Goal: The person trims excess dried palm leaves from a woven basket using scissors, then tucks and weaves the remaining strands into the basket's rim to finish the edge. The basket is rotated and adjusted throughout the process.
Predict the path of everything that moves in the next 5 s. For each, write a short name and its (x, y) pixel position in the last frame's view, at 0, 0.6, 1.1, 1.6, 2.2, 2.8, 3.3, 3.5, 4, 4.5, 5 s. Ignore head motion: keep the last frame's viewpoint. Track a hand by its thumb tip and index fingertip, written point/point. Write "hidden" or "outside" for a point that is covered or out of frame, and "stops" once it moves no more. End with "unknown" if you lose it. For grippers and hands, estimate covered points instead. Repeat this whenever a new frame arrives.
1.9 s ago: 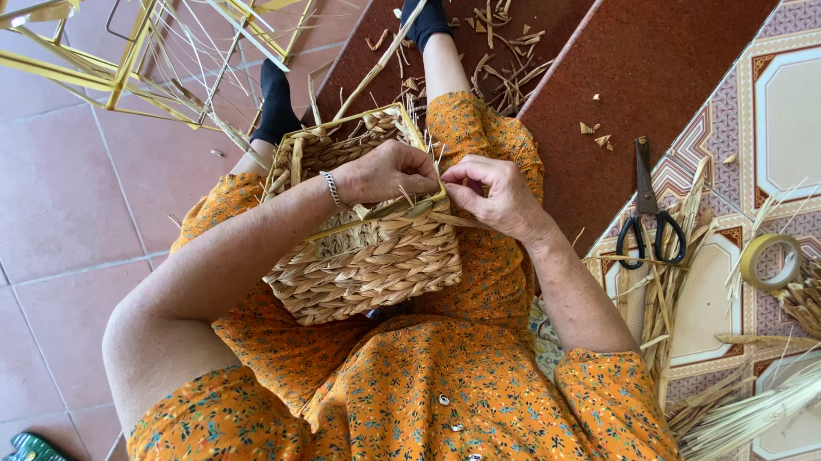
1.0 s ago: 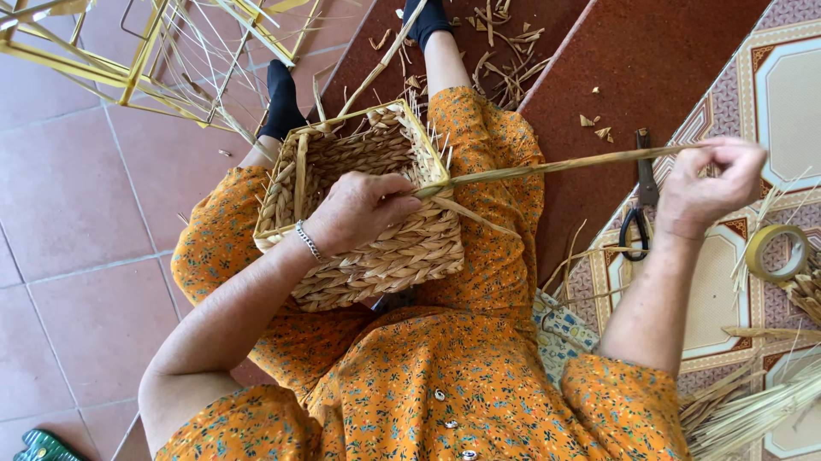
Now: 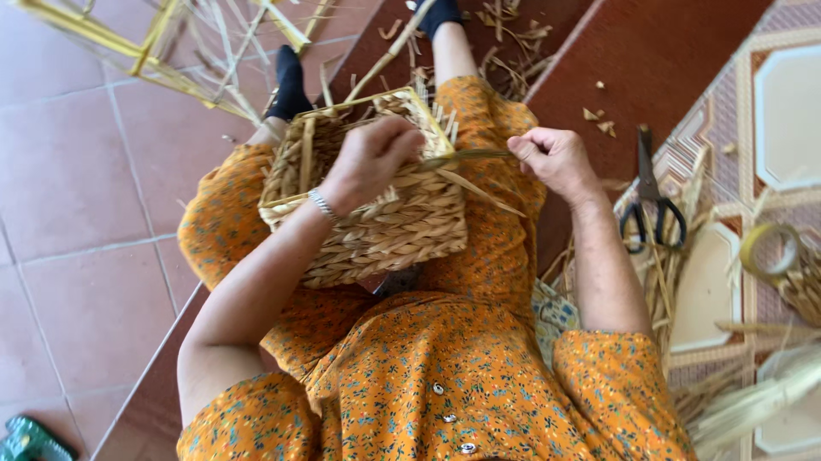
rectangular woven basket: (367, 195) (365, 185) (359, 183) (365, 182) (366, 182) (366, 183) (388, 169) (383, 165) (388, 171) (385, 108) (422, 143)
black-handled scissors: (648, 196) (650, 196) (644, 177) (553, 186) (470, 170) (484, 170) (641, 216) (692, 259) (722, 313) (722, 235) (616, 191)
long dried palm leaf strand: (475, 154) (481, 145) (471, 141) (478, 140) (480, 143) (482, 141) (480, 147) (483, 138) (472, 107) (434, 112) (361, 195)
left hand: (420, 140)/(422, 140) (282, 196)/(249, 169) (315, 228)/(260, 200) (322, 224)/(272, 196) (324, 223)/(273, 195) (323, 222)/(272, 193) (412, 184)/(391, 143) (439, 172)/(417, 139) (382, 127)/(375, 140) (175, 93)/(210, 113) (248, 54)/(281, 77)
right hand: (511, 141)/(515, 156) (644, 226)/(661, 210) (633, 201)/(662, 187) (548, 214)/(546, 154) (479, 213)/(478, 151) (498, 206)/(490, 160) (618, 221)/(643, 219) (659, 259)/(702, 267) (696, 311)/(727, 313) (705, 254)/(691, 230) (575, 198)/(600, 159)

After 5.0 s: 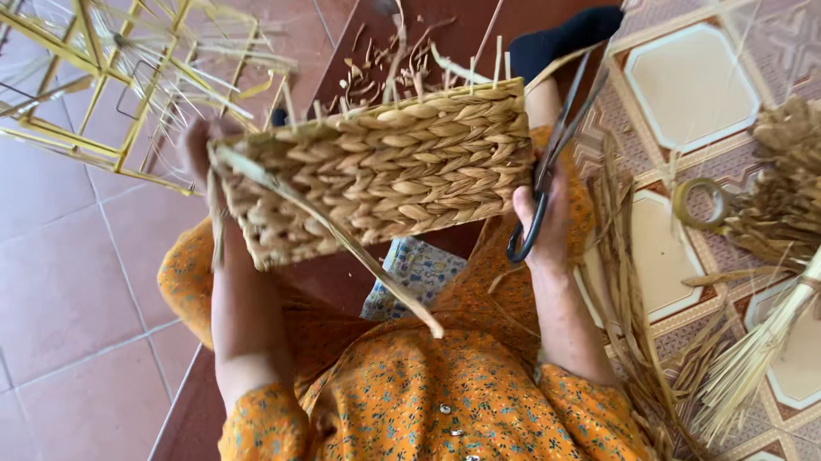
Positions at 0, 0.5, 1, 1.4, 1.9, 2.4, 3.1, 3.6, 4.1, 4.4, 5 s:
rectangular woven basket: (375, 173) (405, 203) (398, 180) (405, 197) (401, 203) (402, 202) (392, 199) (379, 207) (382, 212) (380, 213) (369, 207)
black-handled scissors: (545, 173) (536, 260) (585, 227) (521, 222) (492, 210) (489, 210) (505, 203) (456, 193) (452, 186) (439, 180) (502, 181)
long dried palm leaf strand: (336, 233) (329, 229) (332, 202) (365, 219) (376, 223) (372, 219) (272, 121) (218, 137) (218, 136) (221, 138) (251, 131)
left hand: (208, 132)/(241, 145) (280, 90)/(288, 108) (246, 93)/(236, 85) (380, 149)/(397, 131) (386, 162)/(395, 144) (387, 163)/(393, 147) (273, 138)/(270, 120) (301, 163)/(299, 145) (353, 160)/(351, 144) (354, 161)/(349, 146) (233, 147)/(233, 123)
right hand: (521, 190)/(538, 151) (494, 287)/(532, 246) (561, 246)/(585, 209) (510, 254)/(536, 202) (498, 237)/(495, 192) (480, 245)/(497, 193) (497, 248)/(516, 189) (463, 230)/(463, 176) (469, 214)/(455, 173) (460, 206)/(441, 166) (498, 224)/(517, 170)

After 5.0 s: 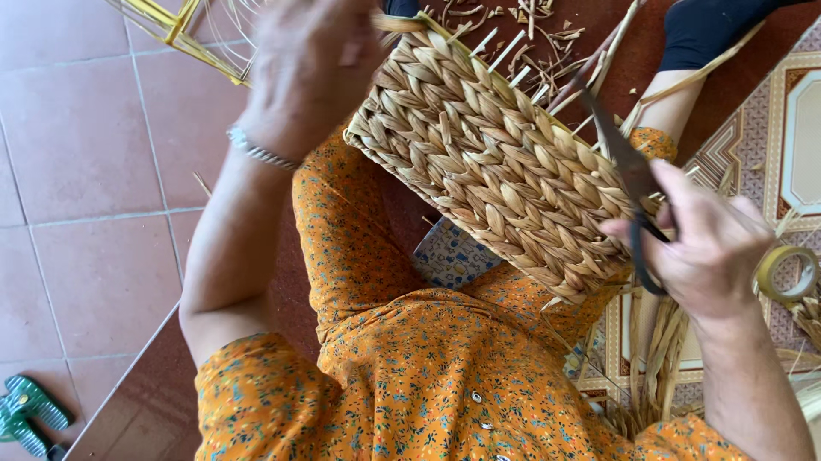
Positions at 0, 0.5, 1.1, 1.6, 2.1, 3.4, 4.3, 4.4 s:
rectangular woven basket: (488, 160) (511, 155) (495, 154) (467, 127) (454, 130) (462, 137) (485, 136) (488, 134)
black-handled scissors: (635, 179) (697, 209) (698, 276) (534, 276) (626, 256) (616, 241) (649, 264) (647, 264)
long dried palm leaf strand: (391, 23) (384, 15) (376, 6) outside outside outside outside outside
left hand: (363, 36)/(377, 6) (415, 120)/(432, 106) (390, 140)/(361, 88) (370, 70)/(357, 34) (377, 46)/(362, 29) (388, 52)/(368, 23) (424, 67)/(387, 11) (424, 67)/(387, 11)
right hand: (607, 224)/(659, 173) (651, 254)/(718, 225) (698, 312)/(679, 267) (516, 313)/(557, 251) (635, 289)/(620, 235) (624, 268)/(598, 236) (651, 294)/(646, 264) (644, 291)/(649, 265)

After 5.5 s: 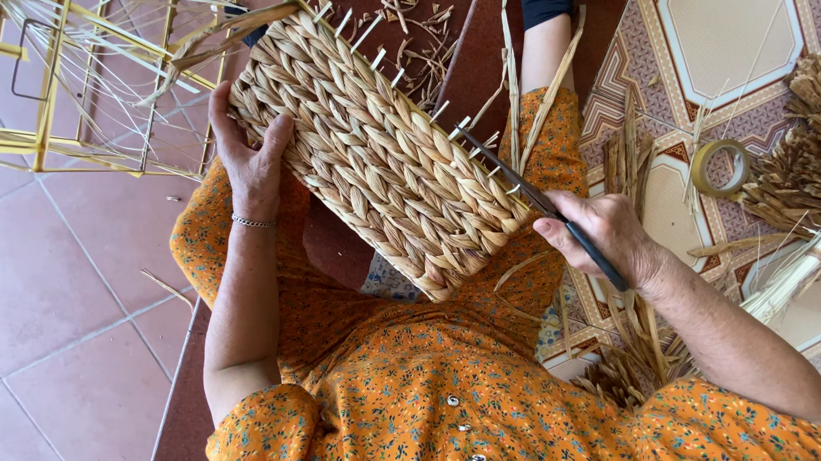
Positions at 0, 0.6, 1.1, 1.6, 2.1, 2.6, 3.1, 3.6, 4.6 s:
rectangular woven basket: (378, 154) (377, 153) (380, 154) (380, 157) (381, 156) (381, 161) (385, 160) (383, 158) (388, 167)
black-handled scissors: (539, 202) (527, 187) (530, 179) (514, 176) (510, 166) (507, 166) (463, 121) (457, 114) (459, 110)
long dried palm leaf strand: (212, 36) (206, 42) (208, 44) (206, 46) (204, 49) (212, 56) (209, 55) (205, 55) (207, 64)
left hand: (285, 115)/(228, 78) (286, 124)/(225, 86) (288, 126)/(228, 88) (289, 131)/(224, 91) (290, 132)/(225, 94) (291, 133)/(226, 94) (296, 134)/(226, 97) (296, 135)/(225, 100) (300, 141)/(228, 106)
right hand: (537, 223)/(542, 197) (528, 212)/(527, 182) (531, 207)/(529, 167) (513, 199)/(516, 177) (511, 193)/(509, 152) (518, 192)/(508, 157) (476, 146)/(463, 109) (470, 142)/(457, 108) (474, 125)/(459, 96)

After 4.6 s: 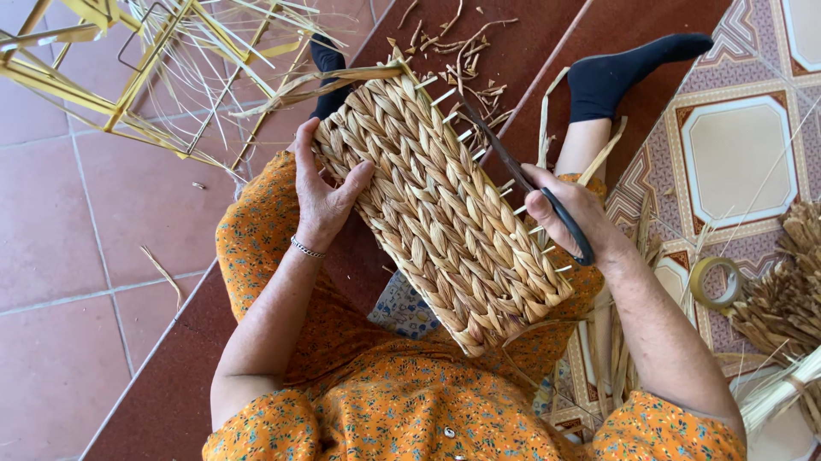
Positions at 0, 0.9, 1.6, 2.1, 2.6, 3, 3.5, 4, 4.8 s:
rectangular woven basket: (440, 209) (439, 215) (407, 209) (396, 221) (387, 220) (390, 216) (419, 205) (412, 201) (464, 204)
black-handled scissors: (521, 178) (493, 143) (647, 269) (632, 261) (684, 271) (716, 257) (582, 174) (550, 159) (631, 220)
long dried palm leaf strand: (314, 79) (317, 87) (297, 100) (278, 120) (284, 117) (286, 106) hidden hidden hidden
left hand: (370, 165)/(317, 118) (370, 166)/(318, 121) (315, 171)/(300, 132) (293, 156)/(292, 145) (293, 133)/(317, 125) (317, 125)/(316, 106) (388, 97)/(391, 95) (367, 148)/(357, 124) (354, 176)/(363, 152)
right hand: (537, 196)/(519, 165) (494, 154)/(492, 146) (629, 283)/(661, 271) (616, 286)/(644, 273) (668, 288)/(702, 278) (737, 272)/(711, 261) (573, 190)/(588, 164) (544, 177)/(554, 150) (611, 238)/(637, 201)

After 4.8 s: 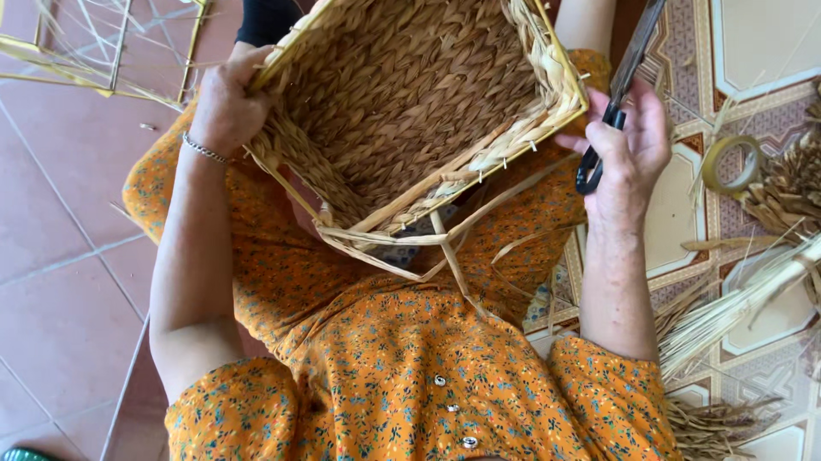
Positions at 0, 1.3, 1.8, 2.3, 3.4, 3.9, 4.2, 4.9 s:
rectangular woven basket: (413, 109) (403, 106) (400, 109) (397, 106) (403, 88) (402, 90) (401, 90) (398, 100)
black-handled scissors: (616, 102) (633, 210) (646, 183) (563, 182) (506, 61) (381, 57) (376, 42) (344, 17)
left hand: (276, 90)/(279, 55) (499, 144)/(498, 138) (495, 151)/(493, 144) (502, 156)/(499, 151) (295, 85)/(309, 81) (309, 86)/(314, 84) (308, 88)/(312, 86) (304, 93)/(306, 93)
right hand: (591, 128)/(624, 75) (682, 249)/(661, 189) (645, 257)/(660, 164) (572, 239)/(601, 175) (527, 99)/(502, 48) (391, 86)/(395, 59) (381, 70)/(388, 42) (358, 36)/(370, 31)

